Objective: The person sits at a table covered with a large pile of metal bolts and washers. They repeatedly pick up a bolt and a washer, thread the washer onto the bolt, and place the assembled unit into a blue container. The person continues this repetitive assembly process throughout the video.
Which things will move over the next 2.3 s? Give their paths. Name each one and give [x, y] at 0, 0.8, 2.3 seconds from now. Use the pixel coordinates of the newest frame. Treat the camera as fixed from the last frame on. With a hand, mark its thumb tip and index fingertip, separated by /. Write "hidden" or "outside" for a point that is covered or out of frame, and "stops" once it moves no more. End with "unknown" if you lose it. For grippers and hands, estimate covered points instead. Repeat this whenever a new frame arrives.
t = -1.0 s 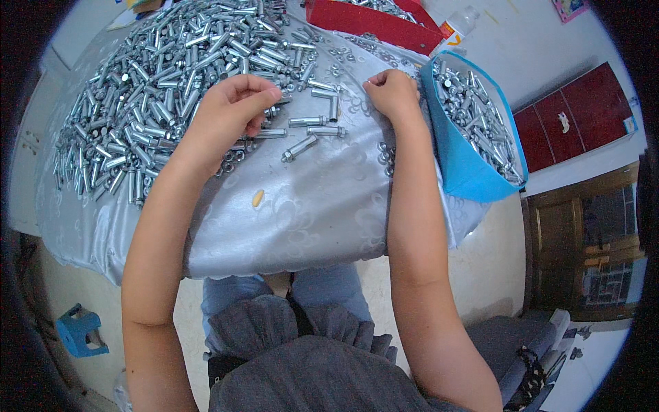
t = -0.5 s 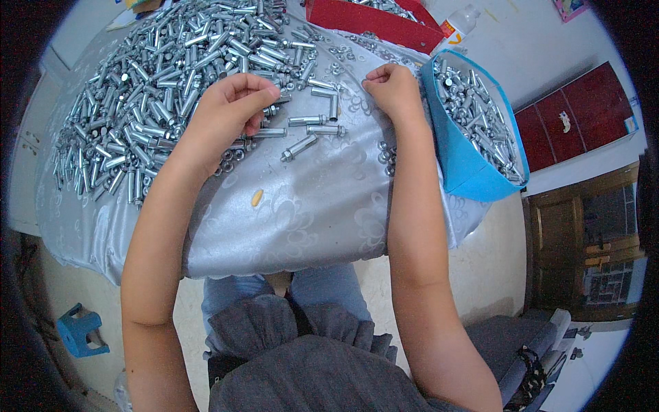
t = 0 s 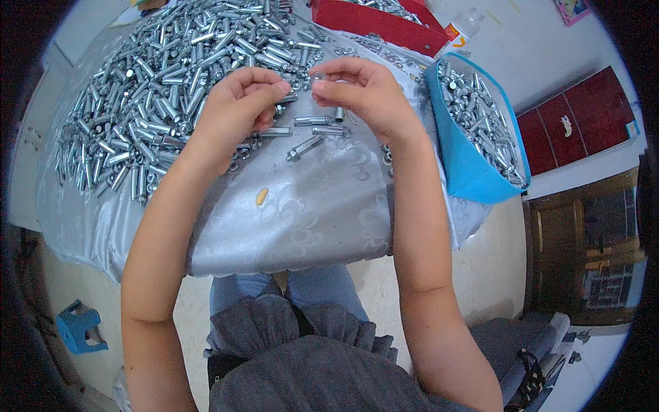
bunch of silver bolts: [284, 100] [276, 107] [263, 100]
small metal washer: [314, 80] [292, 93] hidden
left hand: [287, 87]/[283, 87] [285, 91]/[285, 91] [273, 79]/[282, 84]
right hand: [319, 88]/[313, 75] [297, 101]/[293, 94] [370, 72]/[369, 70]

